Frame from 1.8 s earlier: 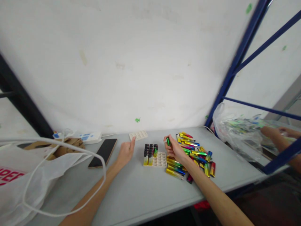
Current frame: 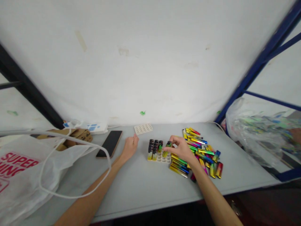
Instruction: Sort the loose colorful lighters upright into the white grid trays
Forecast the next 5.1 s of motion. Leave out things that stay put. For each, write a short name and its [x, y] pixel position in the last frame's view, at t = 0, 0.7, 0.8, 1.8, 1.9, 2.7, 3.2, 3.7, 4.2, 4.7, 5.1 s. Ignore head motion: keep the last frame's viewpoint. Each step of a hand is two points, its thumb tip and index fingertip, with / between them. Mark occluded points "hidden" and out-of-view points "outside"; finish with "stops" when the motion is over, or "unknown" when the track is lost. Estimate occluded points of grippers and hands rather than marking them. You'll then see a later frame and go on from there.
green and gold lighter: [167, 149] [162, 150] [162, 149] [161, 150] [161, 151] [159, 151] [161, 150] [164, 155] [163, 155] [162, 156] [165, 156]
left hand: [137, 135]/[135, 146] [138, 137]/[136, 148] [139, 137]/[136, 149] [143, 137]/[140, 151] [144, 137]/[141, 151] [141, 136]/[139, 149] [140, 136]/[137, 149] [141, 137]/[137, 149] [143, 137]/[138, 149] [144, 136]/[140, 149] [145, 137]/[141, 149]
right hand: [162, 148]/[171, 148] [156, 157]/[165, 153] [156, 157]/[164, 153] [163, 152]/[165, 154] [162, 154]/[164, 155] [163, 148]/[159, 145] [166, 142]/[161, 138] [157, 144]/[165, 145] [154, 144]/[160, 145] [155, 144]/[161, 146] [166, 136]/[170, 140]

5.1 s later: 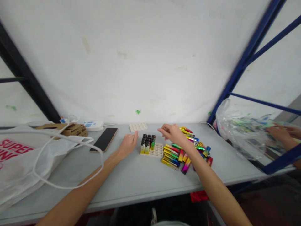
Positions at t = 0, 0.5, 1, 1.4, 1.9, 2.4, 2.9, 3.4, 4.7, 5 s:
green and gold lighter: hidden hidden [185, 141] [179, 132] [168, 138] [172, 138] [170, 138] [165, 137] [155, 144] [155, 145]
left hand: [138, 133]/[134, 144] [139, 131]/[134, 144] [138, 129]/[142, 127] [146, 155]/[148, 132] [150, 154]/[151, 136] stops
right hand: [159, 130]/[162, 135] [182, 135]/[183, 140] [180, 143]/[180, 143] [178, 130]/[175, 131] [166, 133]/[167, 138] [170, 128]/[171, 141] [168, 131]/[171, 142] [165, 133]/[160, 138] [155, 146]/[161, 149] [166, 151]/[168, 151]

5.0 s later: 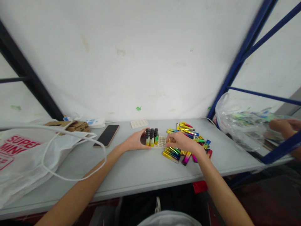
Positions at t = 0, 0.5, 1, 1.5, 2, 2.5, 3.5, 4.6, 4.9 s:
blue and gold lighter: [171, 154] [172, 154] [167, 130] [168, 130] [171, 132] [170, 133] [161, 141] [153, 144] [153, 144]
silver and gold lighter: [170, 158] [170, 158] [170, 158] [170, 158] [170, 158] [170, 158] [170, 158] [169, 131] [168, 132]
left hand: [151, 149]/[151, 129] [151, 149]/[152, 130] [151, 149]/[152, 130] [151, 149]/[151, 128] [151, 149]/[151, 129] [150, 149]/[151, 128] [150, 150]/[151, 130] [149, 150]/[151, 133] [149, 153]/[153, 136]
right hand: [166, 145]/[168, 145] [173, 153]/[175, 153] [166, 129]/[169, 133] [167, 124]/[164, 127] [166, 130]/[169, 137] [164, 130]/[167, 137] [157, 142]/[160, 146] [169, 133]/[166, 133] [166, 128]/[167, 132]

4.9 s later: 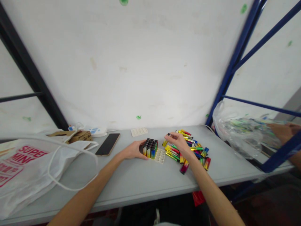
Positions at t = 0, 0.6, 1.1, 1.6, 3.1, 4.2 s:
silver and gold lighter: [166, 141] [166, 141] [165, 143] [162, 146] stops
green and gold lighter: hidden hidden hidden hidden [173, 158] [171, 138]
right hand: [165, 137]/[166, 140] [162, 138]/[168, 145] [162, 142]/[168, 148] [160, 142]/[163, 146] [174, 160]/[175, 158] [170, 130]/[170, 141]

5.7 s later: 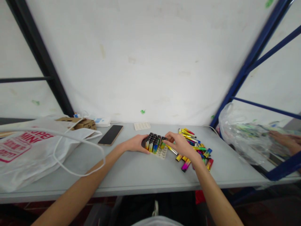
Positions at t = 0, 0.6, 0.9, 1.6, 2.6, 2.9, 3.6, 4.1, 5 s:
silver and gold lighter: [172, 150] [172, 150] [172, 150] [171, 149] [175, 131] [176, 135] [170, 136] [163, 145] [162, 141]
right hand: [163, 142]/[165, 141] [163, 142]/[164, 142] [163, 144]/[164, 145] [171, 151]/[173, 150] [172, 127]/[173, 135] [171, 131]/[176, 139] [167, 134]/[169, 140] [162, 146]/[165, 148] [181, 141]/[181, 141]

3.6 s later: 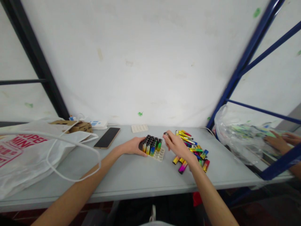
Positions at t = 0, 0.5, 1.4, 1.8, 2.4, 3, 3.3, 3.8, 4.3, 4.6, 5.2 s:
silver and gold lighter: [167, 138] [160, 147] [159, 144] [159, 144] [159, 144] [159, 144] [159, 144] [159, 144] [159, 144] hidden hidden
red and gold lighter: [172, 148] [172, 148] [172, 148] [172, 148] [170, 143] [177, 135] [173, 136] [170, 137] [167, 137] [163, 141] [159, 146]
left hand: [147, 157]/[151, 142] [147, 157]/[151, 142] [148, 155]/[151, 142] [150, 151]/[148, 139] [150, 151]/[148, 139] [150, 151]/[148, 140] [148, 153]/[149, 140] stops
right hand: [164, 136]/[166, 142] [159, 148]/[162, 150] [178, 143]/[178, 143] [176, 151]/[175, 147] [174, 142]/[174, 145] [176, 126]/[175, 130] [170, 129]/[172, 136] [165, 135]/[169, 143] [164, 133]/[163, 139] [159, 140]/[164, 145] [158, 147]/[161, 149]

